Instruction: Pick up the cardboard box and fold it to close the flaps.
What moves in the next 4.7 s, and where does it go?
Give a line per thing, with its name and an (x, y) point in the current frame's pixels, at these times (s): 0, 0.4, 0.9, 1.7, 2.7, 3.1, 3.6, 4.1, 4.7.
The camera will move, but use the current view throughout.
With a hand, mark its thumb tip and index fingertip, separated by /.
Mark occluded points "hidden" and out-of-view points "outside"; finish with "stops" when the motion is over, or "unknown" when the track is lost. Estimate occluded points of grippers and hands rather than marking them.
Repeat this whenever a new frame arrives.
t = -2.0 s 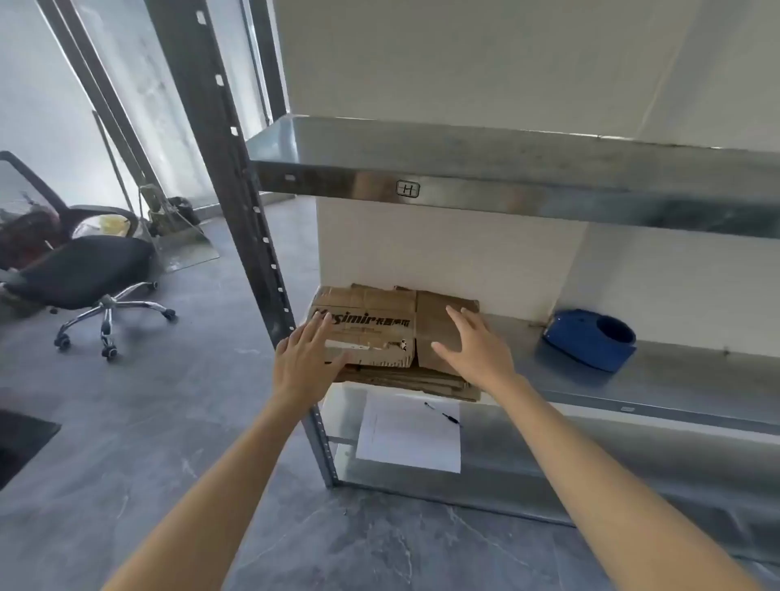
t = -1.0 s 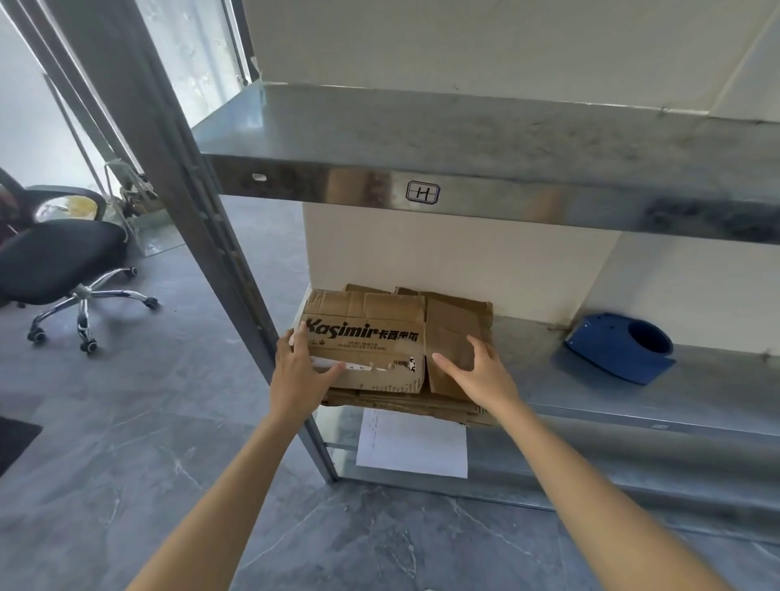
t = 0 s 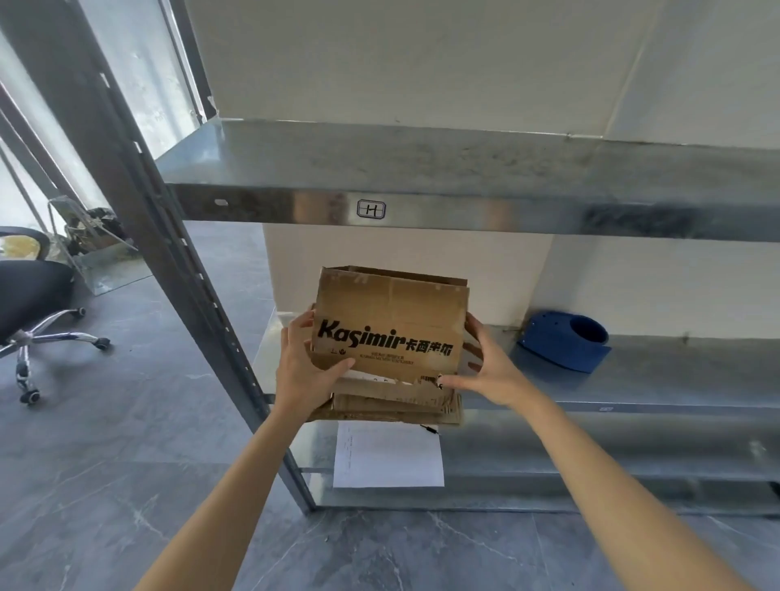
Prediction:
brown Kasimir cardboard box: (390, 334) (407, 328) (441, 329) (726, 334) (718, 348) (718, 348) (723, 347) (714, 354) (705, 352)
blue tape dispenser: (564, 340) (564, 340) (564, 340) (564, 340) (564, 340) (564, 340) (564, 340) (564, 340) (589, 332)
left hand: (354, 359)/(317, 315) (364, 363)/(332, 315) (402, 358)/(381, 310) (678, 368)/(680, 322) (687, 355)/(684, 344) (680, 352)/(655, 308) (684, 348)/(690, 287) (692, 348)/(679, 330) (629, 350)/(611, 335)
right hand: (436, 382)/(459, 313) (449, 373)/(467, 316) (482, 358)/(506, 305) (765, 367)/outside (772, 351)/(757, 335) (759, 350)/outside (752, 345)/(773, 291) (748, 342)/(741, 329) (724, 355)/(698, 328)

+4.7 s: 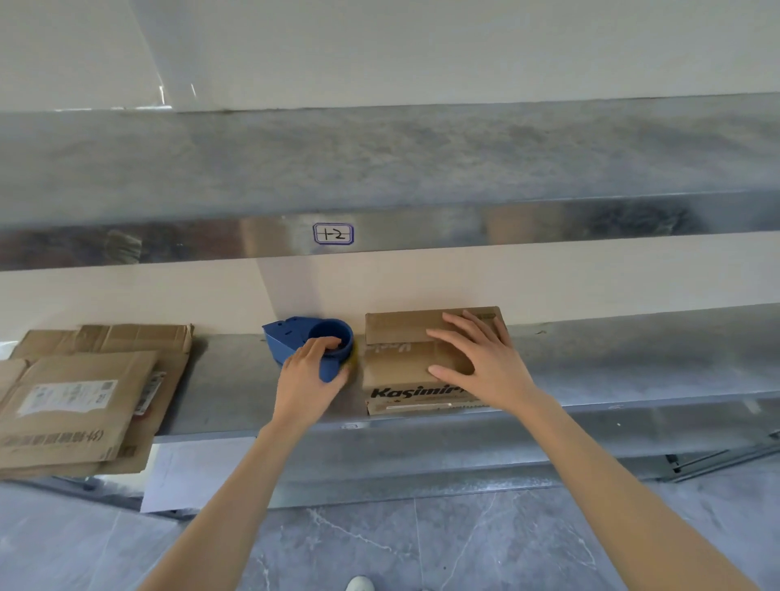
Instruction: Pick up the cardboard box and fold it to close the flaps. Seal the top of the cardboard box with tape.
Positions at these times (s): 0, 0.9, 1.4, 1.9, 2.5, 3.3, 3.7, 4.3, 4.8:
brown Kasimir cardboard box: (429, 359) (390, 356) (378, 355) (385, 359) (385, 359) (385, 359) (385, 359) (385, 359) (369, 360)
blue tape dispenser: (308, 344) (245, 361) (218, 369) (218, 369) (217, 369) (217, 367) (167, 325) (470, 298) (480, 329)
left hand: (352, 363)/(340, 344) (273, 400)/(272, 377) (296, 368)/(293, 342) (251, 376)/(244, 351) (169, 407)/(156, 369) (153, 407)/(141, 366) (153, 392)/(148, 355) (353, 341)/(339, 294) (332, 352)/(329, 320)
right hand: (433, 365)/(430, 330) (389, 361)/(390, 327) (376, 359)/(382, 331) (331, 327)/(335, 303) (227, 387)/(224, 344) (234, 382)/(219, 331) (197, 337)/(163, 280) (460, 312)/(454, 250) (464, 344)/(470, 289)

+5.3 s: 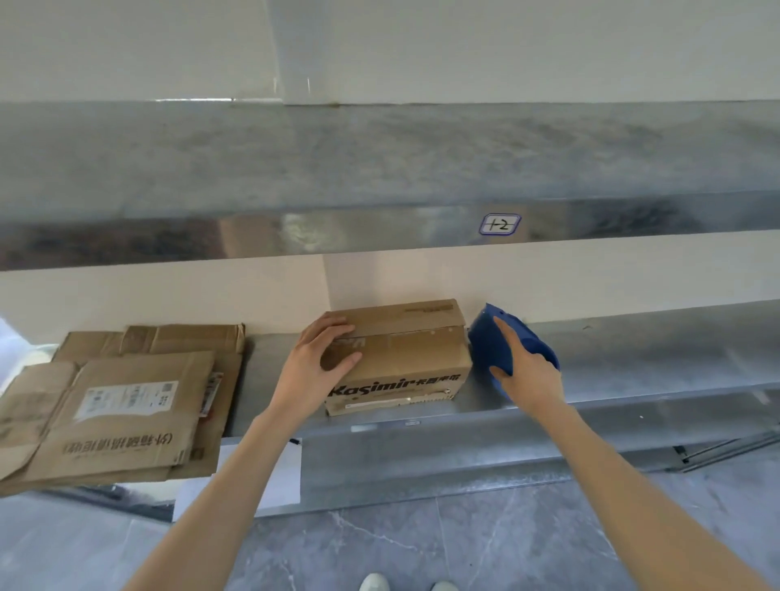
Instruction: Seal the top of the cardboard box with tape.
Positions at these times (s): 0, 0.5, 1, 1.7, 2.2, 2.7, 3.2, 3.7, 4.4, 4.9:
brown Kasimir cardboard box: (397, 356) (403, 354) (402, 355) (386, 348) (373, 370) (382, 371) (387, 370) (400, 370) (396, 370) (392, 386)
blue tape dispenser: (509, 347) (508, 351) (506, 352) (506, 352) (506, 352) (506, 352) (497, 349) (500, 347) (476, 324) (383, 359)
left hand: (357, 354)/(354, 329) (356, 351)/(360, 329) (359, 352)/(359, 335) (345, 351)/(346, 333) (342, 379)/(338, 357) (353, 375)/(346, 358) (353, 377)/(347, 358) (362, 379)/(355, 359) (349, 379)/(348, 357) (348, 385)/(339, 349)
right hand: (497, 366)/(504, 319) (490, 369)/(499, 323) (465, 312)/(470, 287) (411, 332)/(414, 302) (402, 363)/(405, 337) (415, 362)/(411, 346) (494, 351)/(505, 319) (493, 356)/(503, 314) (470, 329)/(472, 286) (376, 366)/(351, 334)

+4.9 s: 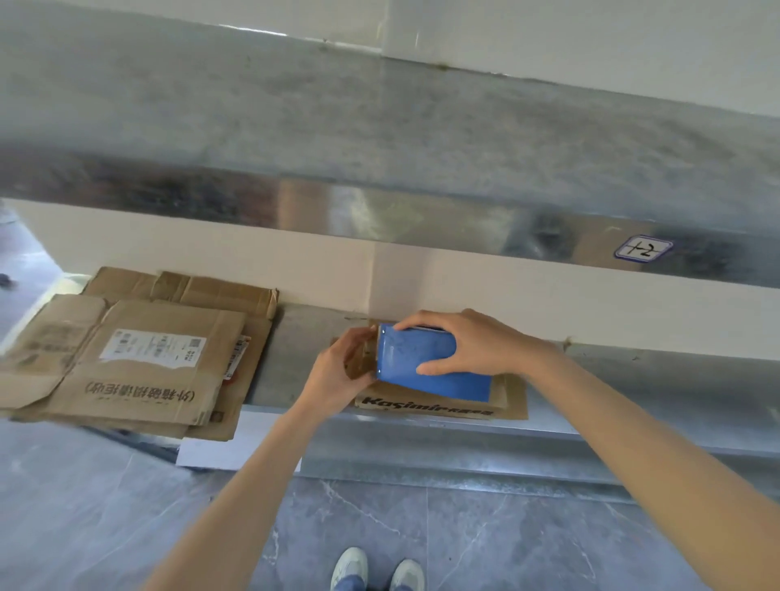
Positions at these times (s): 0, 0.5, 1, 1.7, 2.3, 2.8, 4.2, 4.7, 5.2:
blue tape dispenser: (431, 362) (422, 353) (423, 359) (413, 360) (423, 370) (465, 368) (460, 352) stops
left hand: (379, 376)/(376, 336) (361, 371)/(370, 335) (359, 353)/(391, 334) (377, 333)/(401, 322) (362, 355)/(377, 352) (337, 339)/(338, 339) (374, 361)/(359, 344) (350, 348)/(354, 348) (356, 353)/(349, 340)
right hand: (418, 365)/(397, 326) (413, 360)/(390, 321) (416, 372)/(394, 325) (413, 376)/(395, 320) (421, 383)/(402, 323) (465, 375)/(440, 323) (440, 350)/(424, 331) stops

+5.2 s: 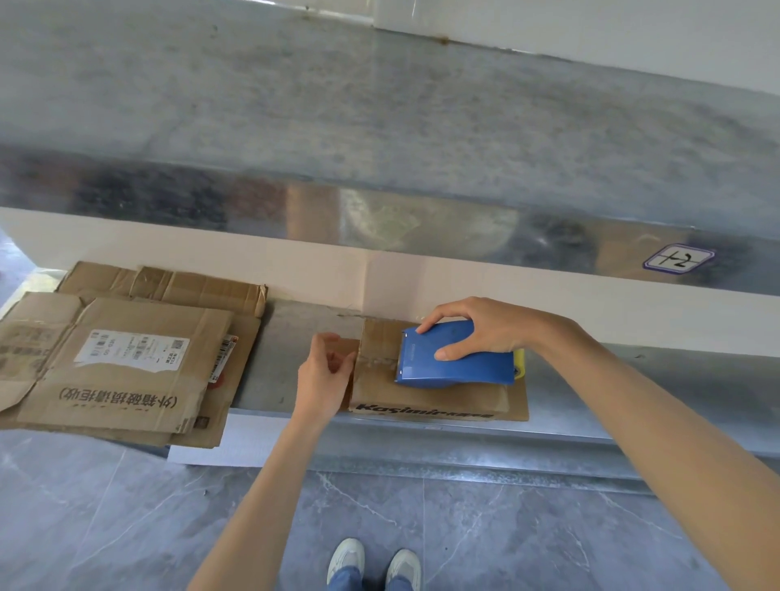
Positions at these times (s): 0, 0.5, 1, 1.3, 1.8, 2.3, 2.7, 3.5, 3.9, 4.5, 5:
brown Kasimir cardboard box: (431, 388) (423, 386) (422, 387) (426, 390) (438, 391) (443, 392) (445, 391) (459, 378) (465, 378) stops
blue tape dispenser: (457, 355) (458, 355) (458, 356) (458, 361) (463, 360) (463, 358) (465, 359) (592, 368) (612, 379) (596, 375) (623, 368)
left hand: (349, 353)/(342, 340) (347, 353)/(337, 342) (389, 357)/(391, 327) (388, 351)/(391, 321) (388, 352)/(391, 322) (386, 352)/(389, 322) (386, 354)/(388, 322) (405, 358)/(394, 320) stops
right hand: (433, 350)/(420, 333) (432, 353)/(417, 331) (431, 355)/(417, 330) (432, 364)/(417, 331) (438, 359)/(419, 329) (436, 358)/(416, 328) (440, 358)/(419, 329) (568, 373)/(540, 338) (587, 386)/(557, 350) (567, 382)/(540, 352) (592, 373)/(564, 339)

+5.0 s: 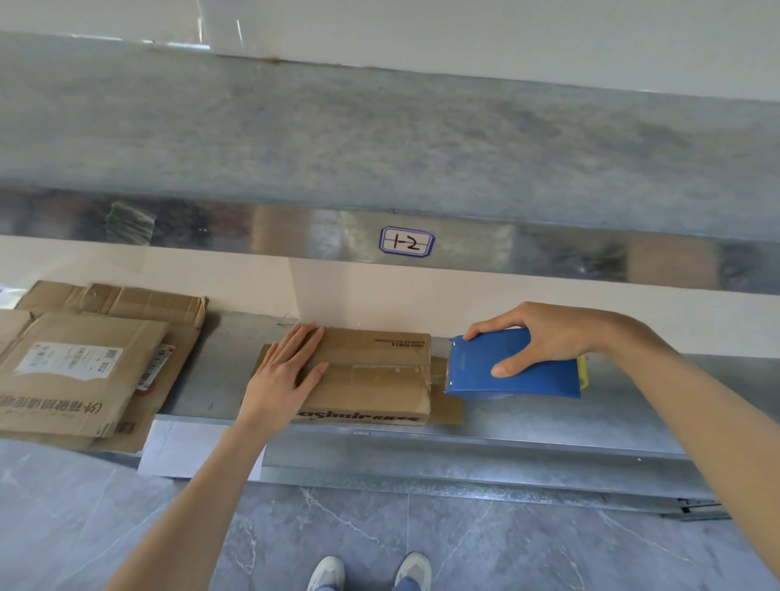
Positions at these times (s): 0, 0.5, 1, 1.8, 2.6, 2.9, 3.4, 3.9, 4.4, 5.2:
brown Kasimir cardboard box: (363, 375) (364, 375) (363, 373) (362, 375) (349, 373) stops
blue tape dispenser: (514, 364) (491, 368) (476, 376) (493, 364) (501, 368) stops
left hand: (323, 363)/(318, 327) (324, 363)/(319, 326) (324, 361)/(320, 327) (324, 363)/(322, 329) (325, 361)/(319, 325) (328, 367)/(318, 324) (335, 390)/(336, 340) (338, 391)/(324, 330) (338, 390)/(303, 316) (335, 401)/(339, 346)
right hand: (489, 371)/(465, 338) (464, 375)/(445, 346) (455, 380)/(454, 321) (484, 366)/(505, 338) (363, 367)/(362, 333) (362, 371)/(358, 333) (352, 393)/(344, 354) (360, 374)/(362, 334) (392, 343)/(402, 313) (362, 387)/(350, 354)

